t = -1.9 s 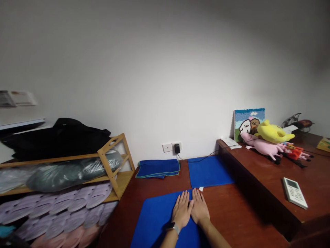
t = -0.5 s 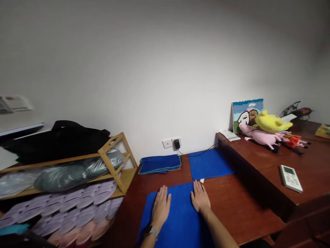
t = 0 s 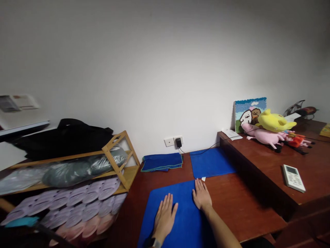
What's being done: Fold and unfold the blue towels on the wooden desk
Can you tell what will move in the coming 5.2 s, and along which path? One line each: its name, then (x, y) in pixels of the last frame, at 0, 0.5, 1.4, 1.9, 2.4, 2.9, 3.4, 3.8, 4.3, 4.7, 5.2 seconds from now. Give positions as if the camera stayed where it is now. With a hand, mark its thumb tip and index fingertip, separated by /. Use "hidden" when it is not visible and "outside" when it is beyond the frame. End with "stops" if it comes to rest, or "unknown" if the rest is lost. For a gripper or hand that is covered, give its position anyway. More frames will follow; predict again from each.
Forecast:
small blue towel with white tag: (211, 163) (211, 163) (211, 163) (211, 163) (211, 163) (211, 163) (211, 163) (211, 163) (212, 164) (220, 192) (226, 213)
left hand: (176, 205)/(172, 194) (160, 214)/(154, 203) (175, 208)/(170, 197) (167, 219)/(162, 205) (161, 222)/(156, 209) (159, 222)/(154, 208) (145, 225)/(140, 211) (140, 227)/(136, 212) (139, 228)/(137, 214) (139, 226)/(137, 214) outside
right hand: (194, 189)/(196, 180) (194, 190)/(196, 181) (197, 207)/(200, 194) (198, 207)/(199, 194) (198, 213)/(200, 200) (195, 215)/(198, 200) (184, 213)/(188, 200) (187, 204)/(187, 193) (205, 187)/(206, 179) (211, 228)/(211, 211) outside/(216, 232)

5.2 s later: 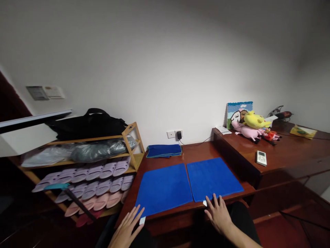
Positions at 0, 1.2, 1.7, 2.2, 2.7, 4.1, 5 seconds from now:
small blue towel with white tag: (165, 187) (158, 188) (180, 208) (213, 186) (211, 159) (212, 180) (207, 160)
small blue towel with white tag: (213, 178) (225, 188) (225, 188) (225, 188) (225, 188) hidden hidden
left hand: (142, 224)/(145, 207) (120, 217)/(125, 210) (130, 201)/(140, 187) (179, 162)/(182, 163) (189, 172)/(192, 170) (191, 201)/(196, 199) (149, 189)/(149, 183)
right hand: (205, 210)/(206, 197) (186, 195)/(183, 194) (229, 175)/(214, 165) (244, 159)/(234, 153) (240, 165)/(235, 163) (231, 193)/(228, 187) (201, 170)/(201, 163)

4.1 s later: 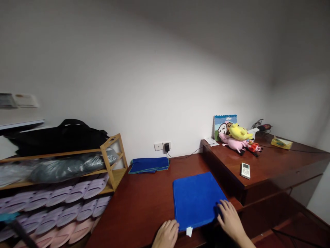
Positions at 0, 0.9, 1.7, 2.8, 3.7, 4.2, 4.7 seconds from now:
small blue towel with white tag: (199, 198) (196, 175) (194, 166) stops
large blue towel with green trim: (149, 165) (149, 165) (149, 165) (149, 178) (214, 196) (201, 193) (189, 191)
loosely folded blue towel: hidden hidden hidden (149, 196) (142, 188) (142, 166) (144, 167)
left hand: (174, 227)/(180, 224) (127, 214)/(128, 207) (126, 217)/(128, 208) (126, 215)/(131, 210) (153, 203)/(154, 195) (156, 168)/(154, 167) (197, 203)/(195, 202)
right hand: (219, 213)/(216, 205) (189, 186)/(190, 179) (177, 171)/(176, 169) (162, 164)/(164, 169) (228, 188)/(228, 191) unknown

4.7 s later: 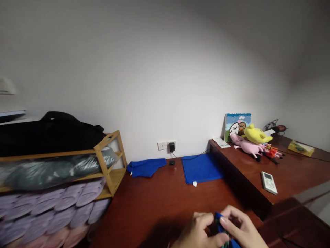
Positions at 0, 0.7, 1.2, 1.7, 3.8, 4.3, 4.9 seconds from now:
large blue towel with green trim: (225, 233) outside outside outside (174, 223) (175, 215) (175, 215)
left hand: (229, 240)/(222, 234) outside outside unknown
right hand: (221, 221)/(224, 229) outside outside outside (234, 228)/(232, 229) (212, 216)/(212, 205) (178, 193)/(179, 184)

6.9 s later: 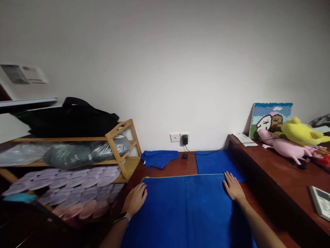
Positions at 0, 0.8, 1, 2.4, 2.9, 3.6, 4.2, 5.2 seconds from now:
left hand: (145, 189)/(146, 185) (141, 199)/(139, 188) stops
right hand: (224, 181)/(225, 173) (221, 180)/(223, 171) (189, 195)/(191, 180) (209, 209)/(214, 194) (221, 207)/(228, 193) (232, 232)/(235, 212) (196, 223)/(199, 202) (244, 214)/(247, 203)

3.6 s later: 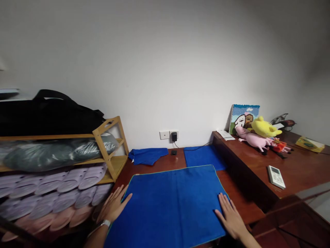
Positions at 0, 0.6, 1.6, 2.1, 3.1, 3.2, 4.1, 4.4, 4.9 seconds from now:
right hand: (215, 210)/(217, 195) (186, 208)/(188, 190) (225, 196)/(227, 187) (180, 209)/(181, 192) (183, 187)/(186, 177) (186, 187)/(190, 177) (169, 186)/(172, 176) (182, 178)/(184, 170) (204, 171)/(206, 164)

